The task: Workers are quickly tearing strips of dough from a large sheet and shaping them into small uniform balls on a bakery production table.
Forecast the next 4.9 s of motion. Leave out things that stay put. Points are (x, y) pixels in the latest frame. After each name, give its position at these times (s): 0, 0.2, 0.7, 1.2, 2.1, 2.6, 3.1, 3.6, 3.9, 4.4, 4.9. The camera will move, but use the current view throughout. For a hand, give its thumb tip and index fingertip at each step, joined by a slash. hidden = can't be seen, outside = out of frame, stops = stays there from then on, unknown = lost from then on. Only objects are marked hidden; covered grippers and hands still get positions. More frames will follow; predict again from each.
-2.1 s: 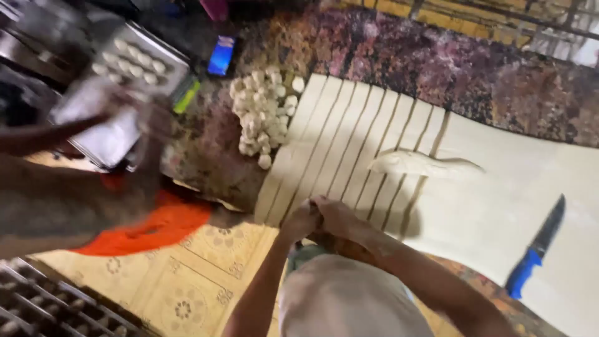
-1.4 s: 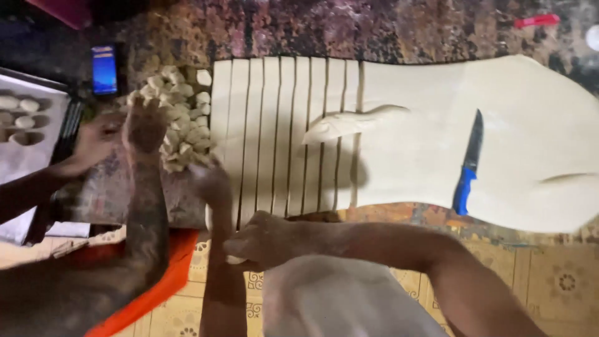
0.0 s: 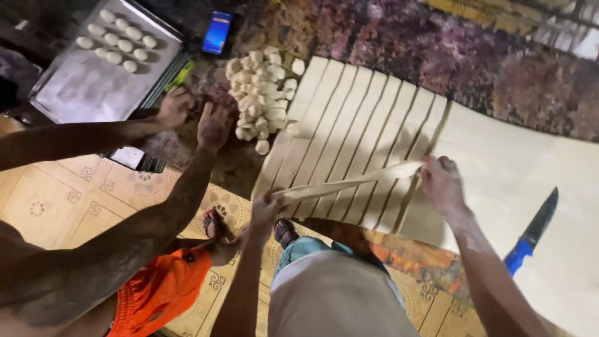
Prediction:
long dough strip: (351, 183) (335, 183) (368, 182) (380, 181) (394, 177) (392, 180) (388, 179) (388, 179) (388, 176) (388, 180) (377, 173)
left hand: (283, 198)/(283, 188) (284, 191)/(281, 181) (307, 186)/(303, 203) (312, 190)/(314, 186) (319, 178)/(321, 179) (316, 177)/(312, 193) (321, 185)/(318, 184) (319, 171)/(316, 182) (309, 156)/(295, 133) (321, 173)/(317, 189) (323, 184)/(312, 180)
right hand: (418, 176)/(425, 164) (360, 187)/(363, 177) (309, 222)/(315, 217) (315, 198)/(306, 173) (319, 196)/(319, 182) (324, 203)/(327, 198) (335, 187)/(321, 182) (328, 202)/(333, 199) (319, 174)/(329, 148) (329, 200)/(332, 200) (317, 172)/(312, 164)

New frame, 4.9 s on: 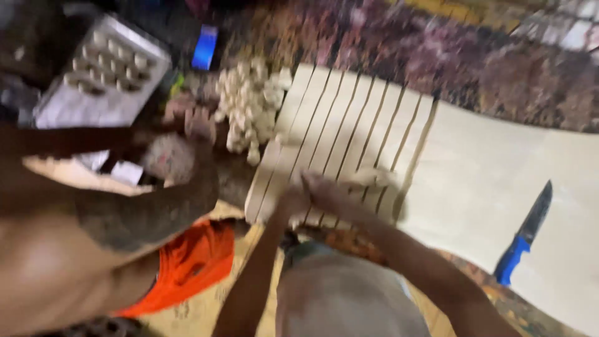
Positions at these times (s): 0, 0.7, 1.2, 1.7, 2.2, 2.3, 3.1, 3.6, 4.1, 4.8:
long dough strip: (367, 178) (361, 180) (372, 191) (370, 194) (365, 192) (367, 192) (353, 193) (349, 198) (346, 200) (335, 195)
left hand: (315, 191)/(305, 188) (287, 140)/(280, 141) (310, 181)/(309, 197) (295, 156)/(274, 138) (306, 180)/(302, 194) (302, 180)/(300, 194) (302, 184)/(298, 197) (297, 180)/(294, 181) (292, 182)/(292, 197) (300, 185)/(296, 200)
right hand: (305, 181)/(302, 173) (291, 217)/(292, 200) (308, 203)/(313, 201) (313, 175)/(312, 184) (311, 195)/(314, 196) (321, 208)/(325, 207) (312, 203)/(314, 205) (295, 190)/(293, 180) (304, 215)/(299, 202) (304, 210)/(310, 204)

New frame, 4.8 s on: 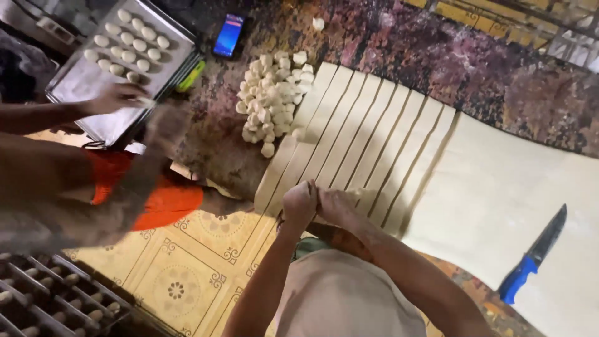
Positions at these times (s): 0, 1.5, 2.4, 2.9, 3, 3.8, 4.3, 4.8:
long dough strip: (348, 196) (325, 198) (324, 201) (308, 209) (331, 170) (327, 207) hidden hidden
left hand: (314, 182)/(309, 196) (321, 181)/(315, 191) (319, 183)/(318, 197) (302, 151)/(283, 137) (313, 156)/(289, 137) (316, 191)/(318, 190) (325, 212)/(322, 207) (324, 192)/(319, 203)
right hand: (316, 208)/(322, 201) (327, 200)/(322, 183) (324, 212)/(317, 185) (295, 237)/(303, 223) (315, 182)/(326, 159) (319, 219)/(332, 217) (319, 218)/(317, 194) (327, 219)/(333, 215)

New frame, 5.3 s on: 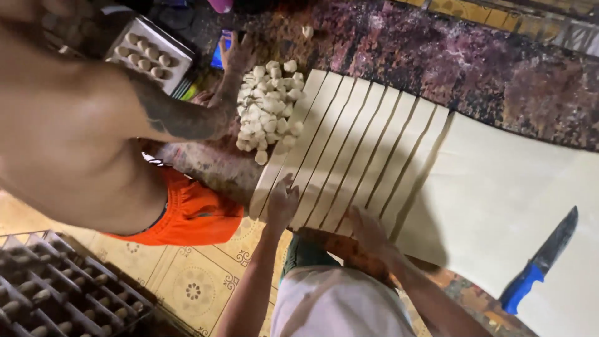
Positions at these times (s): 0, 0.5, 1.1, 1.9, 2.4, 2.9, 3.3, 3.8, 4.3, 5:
long dough strip: (299, 112) (299, 112) (299, 112) (290, 139) (269, 186) (286, 207) (264, 207) (226, 239) (333, 207) (376, 197)
left hand: (297, 188)/(291, 175) (286, 130)/(277, 120) (268, 89)/(250, 60) (283, 152)/(281, 160) (218, 221)/(232, 203) (285, 253)/(294, 237) (199, 259)/(213, 244) (148, 291)/(147, 269) (231, 255)/(214, 236) (280, 218)/(280, 232)
right hand: (350, 210)/(349, 211) (339, 199)/(339, 192) (340, 191)/(341, 188) (335, 196)/(335, 181) (283, 156)/(282, 142) (258, 170)/(264, 172) (285, 153)/(285, 158) (254, 196)/(248, 190) (356, 210)/(353, 192) (289, 245)/(291, 232)

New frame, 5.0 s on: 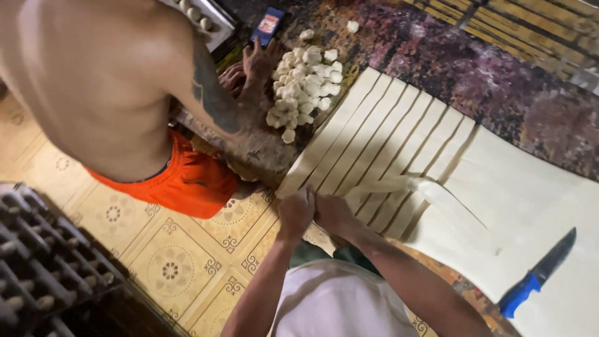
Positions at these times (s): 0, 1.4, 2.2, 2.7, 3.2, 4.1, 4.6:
long dough strip: (402, 184) (419, 189) (416, 185) (421, 189) (430, 198) (422, 200) (416, 197)
left hand: (313, 187)/(308, 202) (318, 195)/(311, 197) (309, 173)/(304, 184) (323, 215)/(315, 209) unknown
right hand: (315, 215)/(317, 204) (312, 207)/(322, 198) (316, 219)/(323, 213) (333, 208)/(332, 203) (324, 208)/(320, 202) (325, 193)/(329, 186) (322, 221)/(323, 214)

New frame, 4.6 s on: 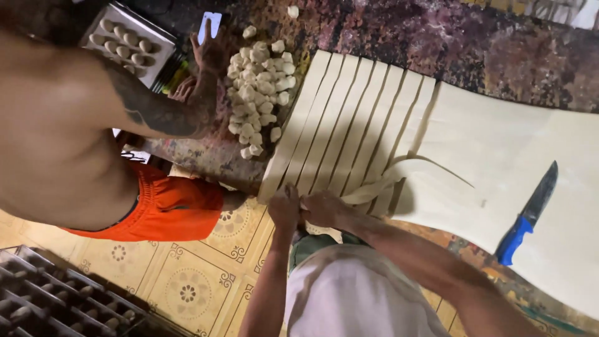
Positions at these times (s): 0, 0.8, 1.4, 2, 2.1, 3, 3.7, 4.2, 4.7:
long dough strip: (393, 171) (392, 179) (391, 181) (396, 184) (398, 183) (393, 192) (396, 191) (399, 197) (394, 192)
left hand: (290, 181)/(289, 194) (289, 180)/(289, 196) (303, 192)/(299, 203) (305, 192)/(303, 202) (306, 189)/(303, 202) (305, 187)/(301, 199) (304, 186)/(305, 203) (290, 177)/(274, 170) (280, 168)/(278, 182)
right hand: (304, 218)/(304, 211) (302, 217)/(303, 212) (309, 210)/(305, 196) (305, 203)/(300, 184) (316, 208)/(307, 190) (308, 213)/(309, 203) (317, 208)/(307, 191) (303, 192)/(299, 172) (289, 214)/(293, 205)

